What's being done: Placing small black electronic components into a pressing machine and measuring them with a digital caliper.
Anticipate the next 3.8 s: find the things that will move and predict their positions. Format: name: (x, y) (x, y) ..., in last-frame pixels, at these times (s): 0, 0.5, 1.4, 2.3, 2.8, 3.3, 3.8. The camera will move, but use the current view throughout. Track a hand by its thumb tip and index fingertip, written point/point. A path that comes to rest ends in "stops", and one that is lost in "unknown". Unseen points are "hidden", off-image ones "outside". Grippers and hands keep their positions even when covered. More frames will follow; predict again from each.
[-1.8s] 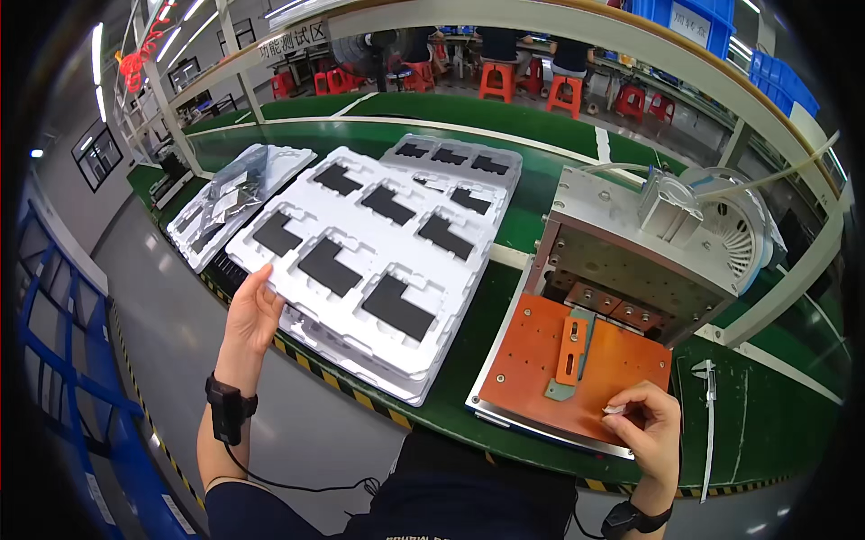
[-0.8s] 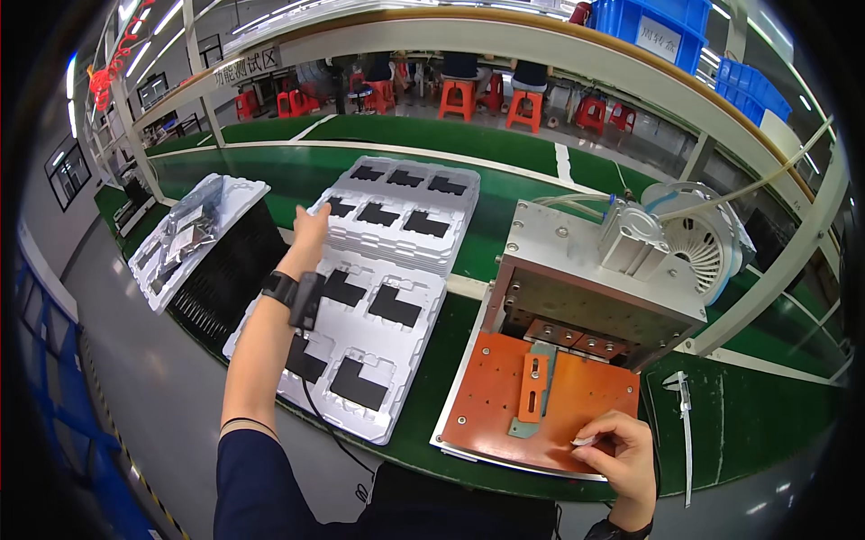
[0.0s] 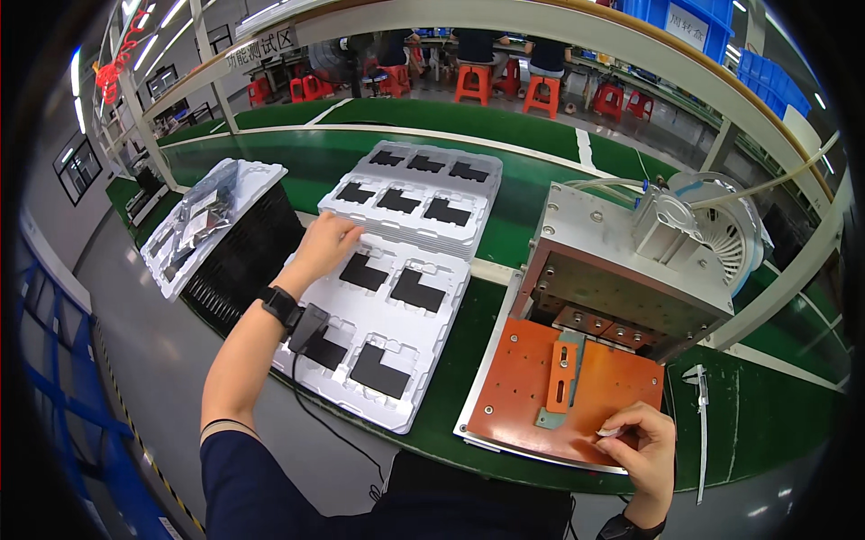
black L-shaped component: (320, 259) (322, 262) (544, 408) (587, 404) (578, 409) stops
black L-shaped component: (418, 292) (418, 292) (418, 292) (402, 329) stops
small white wad: (608, 432) (606, 432) hidden hidden hidden (602, 375) (606, 366)
left hand: (358, 236)/(354, 236) (349, 241)/(329, 245) (564, 364)/(562, 353) (426, 320)/(404, 317) (536, 490)/(572, 430) stops
right hand: (595, 444)/(605, 430) (597, 440)/(606, 428) (568, 415)/(577, 374) (584, 422)/(592, 391) (588, 403)/(586, 374) (596, 398)/(602, 376) (601, 400)/(600, 379)

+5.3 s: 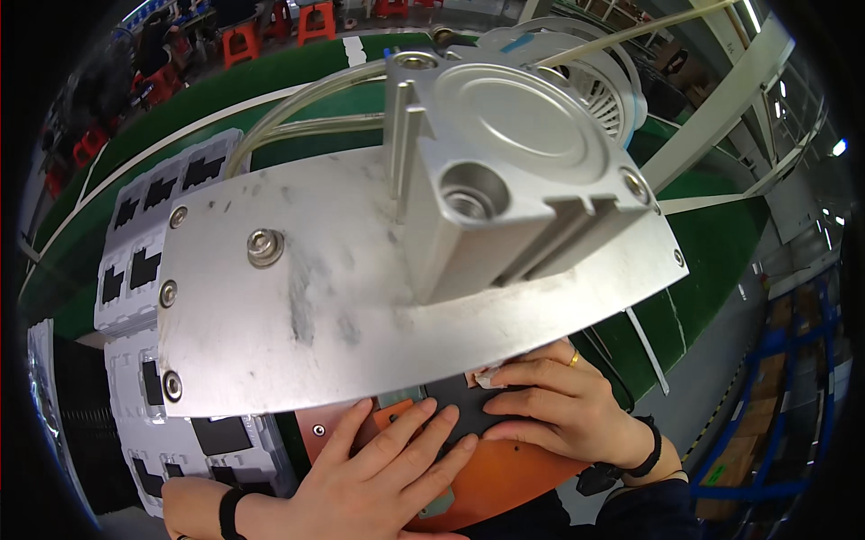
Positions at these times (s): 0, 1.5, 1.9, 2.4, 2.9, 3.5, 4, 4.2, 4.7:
black L-shaped component: (464, 410) (460, 406) (490, 426) (173, 394) (137, 381) (137, 379) (126, 391) stops
small white wad: (484, 378) (484, 378) (501, 414) (518, 453) (515, 436) (514, 442) (512, 448) (520, 447) (500, 463)
left hand: outside/(462, 451) (459, 524)/(461, 448) (415, 496)/(423, 450) (162, 394)/(146, 354) (134, 383)/(117, 365) (150, 394)/(130, 364) (167, 405)/(140, 359) (249, 450)/(242, 411) (230, 466)/(222, 426)
right hand: (490, 438)/(495, 409) (489, 435)/(506, 414) (496, 447)/(517, 429) (519, 462)/(531, 414) (513, 446)/(525, 433) (511, 449)/(525, 437) (511, 453)/(522, 442) (515, 457)/(528, 444) (499, 474)/(510, 468)

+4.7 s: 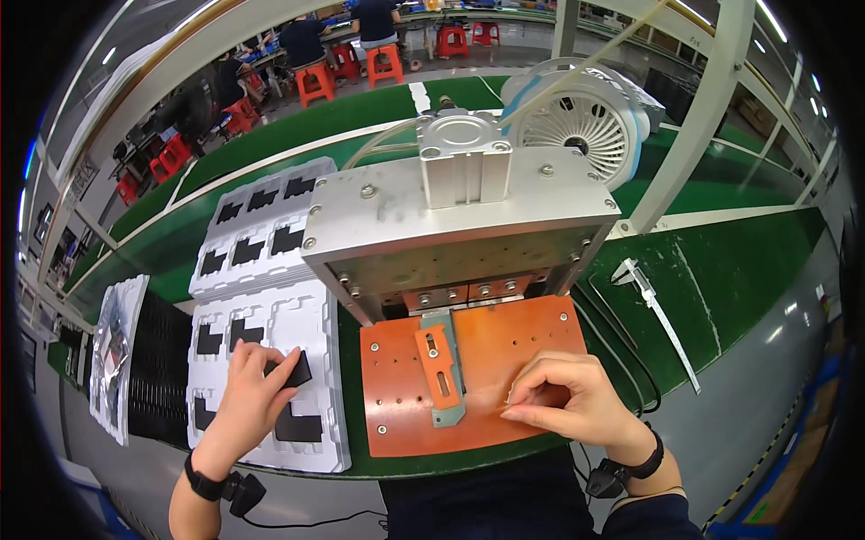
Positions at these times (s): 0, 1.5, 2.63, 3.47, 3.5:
black L-shaped component: (289, 370) (493, 379) (498, 386) (489, 355) (488, 355)
small white wad: (511, 400) (507, 331) stops
left hand: (291, 397)/(297, 359) (474, 464)/(492, 407) (471, 465)/(491, 411) (469, 460)/(481, 388) (469, 460)/(482, 388)
right hand: (509, 410)/(519, 406) (511, 366)/(504, 345) (512, 371)/(480, 351) (510, 380)/(508, 353) (510, 380)/(508, 354)

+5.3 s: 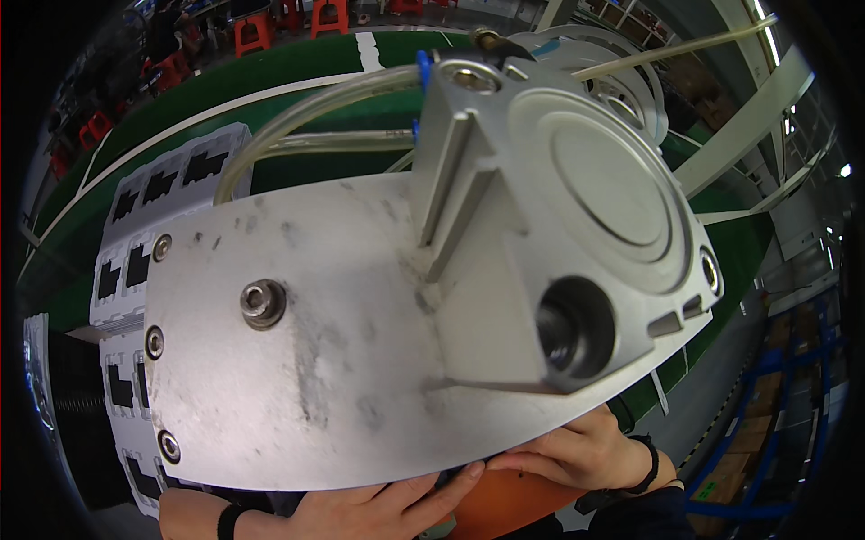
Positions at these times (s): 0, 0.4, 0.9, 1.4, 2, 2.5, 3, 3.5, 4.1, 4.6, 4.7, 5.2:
black L-shaped component: hidden (462, 425) (506, 422) (253, 417) (206, 392) stops
black L-shaped component: (152, 392) (152, 392) (152, 392) (152, 392) (169, 376) (164, 378) (195, 423) outside (488, 458) (476, 462) (468, 464) (476, 464)
black L-shaped component: (180, 487) (180, 487) (180, 487) (180, 487) (180, 487) (180, 487) (180, 487) (180, 487) (190, 485) (232, 438) (227, 448) (221, 462)
small white wad: hidden (487, 403) (531, 413) (550, 435) (537, 441) (530, 448) (533, 448) hidden hidden (492, 406) (481, 407) (473, 420)
left hand: outside/(472, 470) (460, 538)/(465, 469) (451, 498)/(451, 465) (220, 438)/(226, 434) (168, 368)/(159, 372) (165, 359)/(156, 366) (197, 391)/(202, 368) (436, 529)/(485, 510) (197, 467)/(187, 470) (233, 401)/(221, 416) (223, 400)/(211, 410) outside/(467, 496)
right hand: (495, 466)/(516, 447) (493, 460)/(516, 442) (518, 454)/(548, 429) (538, 463)/(555, 434) (532, 460)/(546, 444) (528, 465)/(540, 451) (530, 462)/(542, 450) outside/(428, 509) (522, 436)/(515, 423) (484, 428)/(468, 418) (477, 433)/(457, 420) (488, 451)/(476, 438)

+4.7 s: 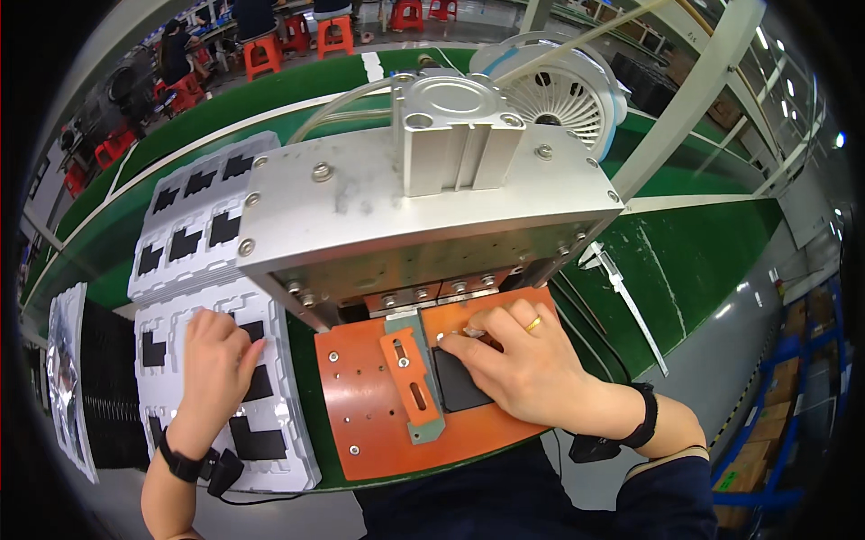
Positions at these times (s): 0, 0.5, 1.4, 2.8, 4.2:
black L-shaped component: (462, 379) (469, 379) (474, 386) (474, 364) (474, 371)
left hand: (258, 341)/(245, 350) (461, 493)/(463, 416) (461, 494)/(460, 418) (454, 473)/(453, 397) (448, 466)/(455, 391)
right hand: (472, 358)/(453, 339) (482, 374)/(468, 354) (487, 369)/(463, 340) (491, 384)/(500, 362) (488, 386)/(508, 366)

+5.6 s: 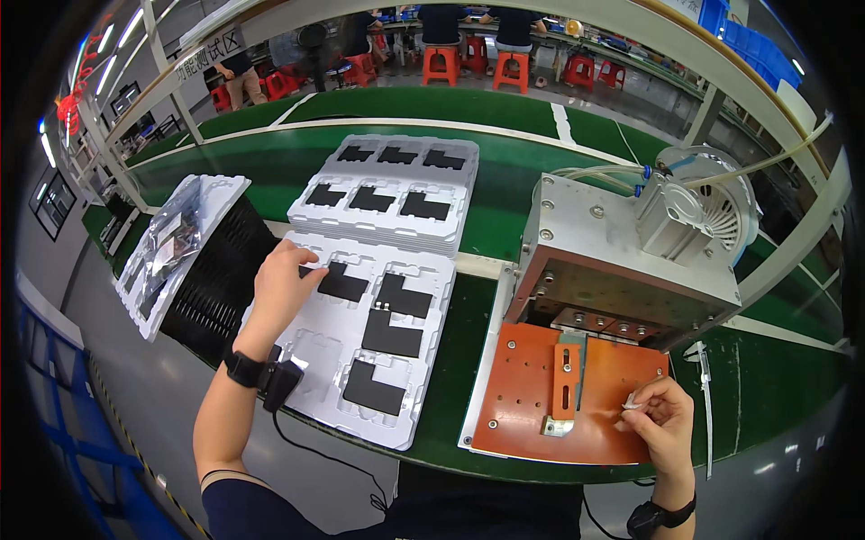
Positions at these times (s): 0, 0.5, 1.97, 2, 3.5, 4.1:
black L-shaped component: (392, 335) (406, 340) (600, 396) (600, 394) (601, 390) (599, 368)
small white wad: (631, 404) (624, 414) (610, 375) (609, 376) (612, 389) (610, 369)
left hand: (327, 277)/(317, 263) (397, 366)/(411, 339) (543, 482)/(579, 426) (544, 483)/(579, 427) (541, 498)/(570, 427) (548, 475)/(571, 406)
right hand: (622, 414)/(636, 402) (620, 419)/(630, 408) (599, 398)/(595, 375) (598, 401)/(591, 377) (598, 435)/(609, 409) (598, 411)/(612, 391)

